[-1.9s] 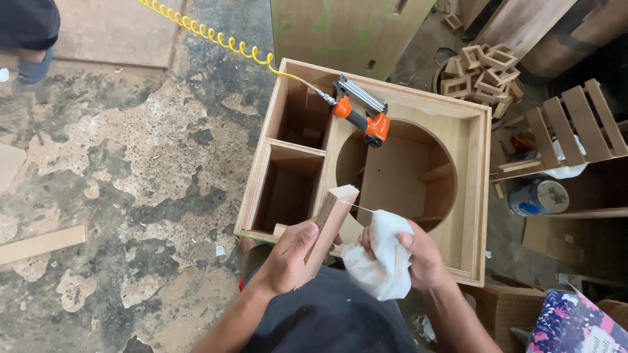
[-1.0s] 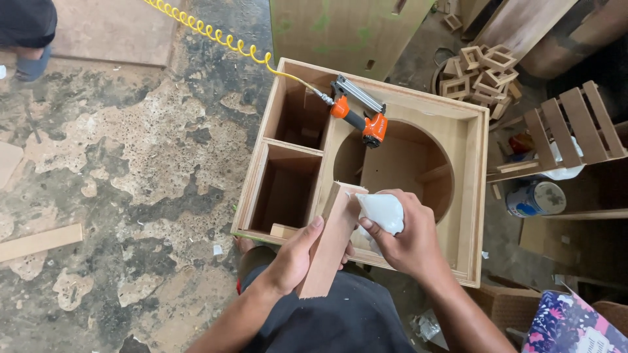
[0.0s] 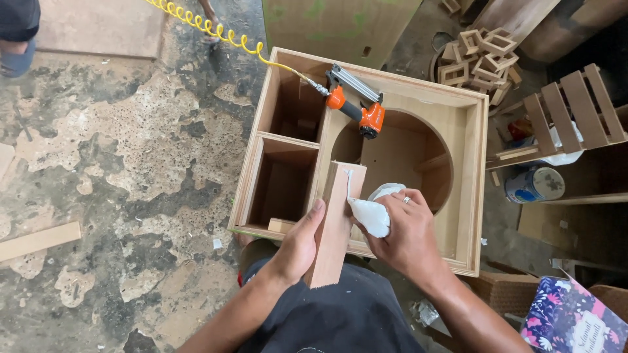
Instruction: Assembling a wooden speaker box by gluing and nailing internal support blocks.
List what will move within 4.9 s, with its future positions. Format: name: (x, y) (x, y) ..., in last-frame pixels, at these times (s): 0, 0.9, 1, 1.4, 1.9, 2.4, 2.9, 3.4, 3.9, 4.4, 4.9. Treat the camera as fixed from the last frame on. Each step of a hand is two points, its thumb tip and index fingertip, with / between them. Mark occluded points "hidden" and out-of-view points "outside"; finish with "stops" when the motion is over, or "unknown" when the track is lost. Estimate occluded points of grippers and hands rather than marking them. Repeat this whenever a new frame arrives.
wooden support block: (335, 225) (318, 189) (315, 188) (306, 186) (308, 191) (307, 191) (326, 216) (341, 226) (346, 229) (325, 224) (309, 224)
white plastic glue bag: (373, 213) (359, 249) (358, 252) (356, 256) (351, 253) (367, 247) (394, 228) (400, 240) (405, 237) (407, 222) (380, 226)
left hand: (321, 197)/(360, 201) (297, 172)/(327, 162) (288, 168)/(325, 157) (273, 171)/(304, 153) (276, 171)/(303, 159) (275, 172)/(308, 163) (312, 206)/(349, 208) (333, 260)/(345, 209) (335, 264)/(345, 211) (299, 232)/(340, 229) (283, 194)/(344, 218)
right hand: (361, 221)/(372, 210) (352, 260)/(356, 246) (357, 256)/(360, 255) (347, 258)/(352, 257) (337, 258)/(345, 251) (355, 249)/(360, 248) (394, 216)/(393, 225) (381, 245)/(383, 243) (385, 241)/(387, 242) (409, 207)/(405, 219) (380, 220)/(375, 222)

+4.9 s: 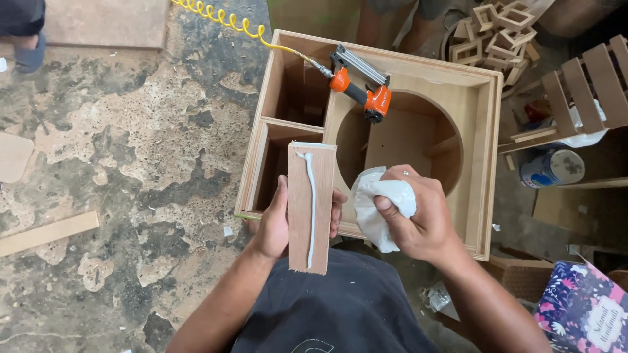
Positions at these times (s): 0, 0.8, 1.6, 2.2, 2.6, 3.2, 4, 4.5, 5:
wooden support block: (310, 207) (297, 196) (219, 177) (294, 160) (301, 186) (297, 195) (295, 203) (291, 208) hidden
white plastic glue bag: (380, 206) (399, 201) (352, 200) (336, 203) (343, 201) stops
left hand: (283, 177)/(346, 201) (276, 175)/(320, 190) (183, 169)/(209, 162) (296, 175)/(290, 161) (297, 189)/(299, 184) (293, 197)/(298, 191) (292, 203)/(296, 198) (293, 207)/(296, 200) (289, 226)/(291, 201)
right hand: (381, 200)/(376, 203) (410, 184)/(398, 197) (354, 183)/(362, 185) (334, 197)/(347, 184) (357, 190)/(362, 177) (343, 172)/(347, 160) (298, 226)/(302, 195) (295, 236)/(297, 202) (291, 232)/(297, 206)

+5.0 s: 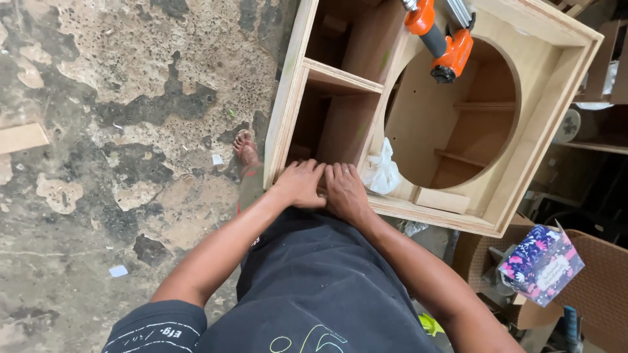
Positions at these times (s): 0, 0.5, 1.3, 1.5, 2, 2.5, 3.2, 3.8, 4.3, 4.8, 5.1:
left hand: (326, 201)/(323, 167) (306, 200)/(319, 165) (301, 194)/(308, 182) (305, 193)/(312, 182) (280, 181)/(266, 157) (277, 176)/(269, 164) (279, 178)/(267, 172) (288, 181)/(275, 169) (281, 182)/(269, 172) stops
right hand: (322, 202)/(331, 174) (324, 198)/(325, 176) (320, 191)/(320, 189) (318, 192)/(318, 190) (321, 202)/(324, 184) (320, 196)/(317, 186) (317, 196)/(315, 185) (310, 200)/(313, 185) stops

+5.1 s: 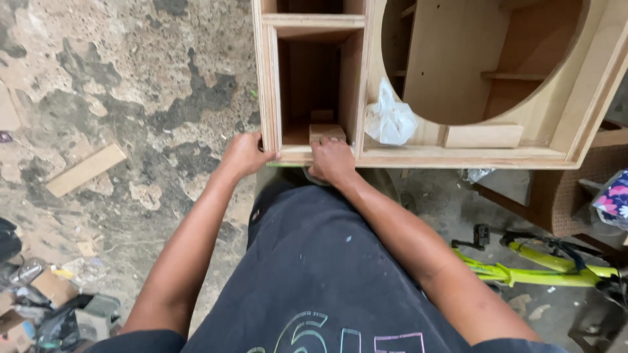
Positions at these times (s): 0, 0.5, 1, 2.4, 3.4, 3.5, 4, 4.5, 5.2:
left hand: (275, 159)/(263, 148) (303, 180)/(306, 137) (282, 146)/(282, 131) (275, 157)/(289, 142) (270, 148)/(283, 141) (272, 153)/(282, 151) (272, 143)/(279, 134) (276, 163)/(281, 148) (268, 133)/(293, 105)
right hand: (316, 166)/(317, 151) (322, 166)/(320, 152) (339, 158)/(337, 141) (399, 168)/(407, 152) (396, 178)/(405, 161) (395, 177)/(406, 160) (406, 178)/(418, 162) (413, 175)/(425, 158) (407, 171)/(419, 153)

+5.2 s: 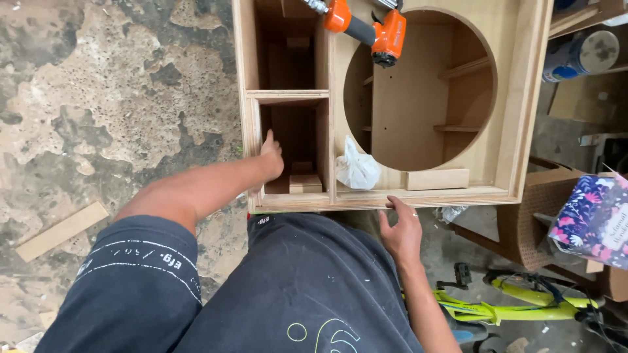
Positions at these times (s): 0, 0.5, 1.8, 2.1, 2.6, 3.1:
left hand: (255, 186)/(277, 161) (275, 195)/(270, 162) (270, 204)/(255, 195) (328, 201)/(320, 191) (331, 201)/(325, 187) (281, 220)/(279, 207)
right hand: (380, 213)/(388, 197) (375, 217)/(382, 202) (379, 185)/(380, 167) (384, 190)/(385, 172) (394, 199)/(399, 182) (384, 38)/(360, 53)

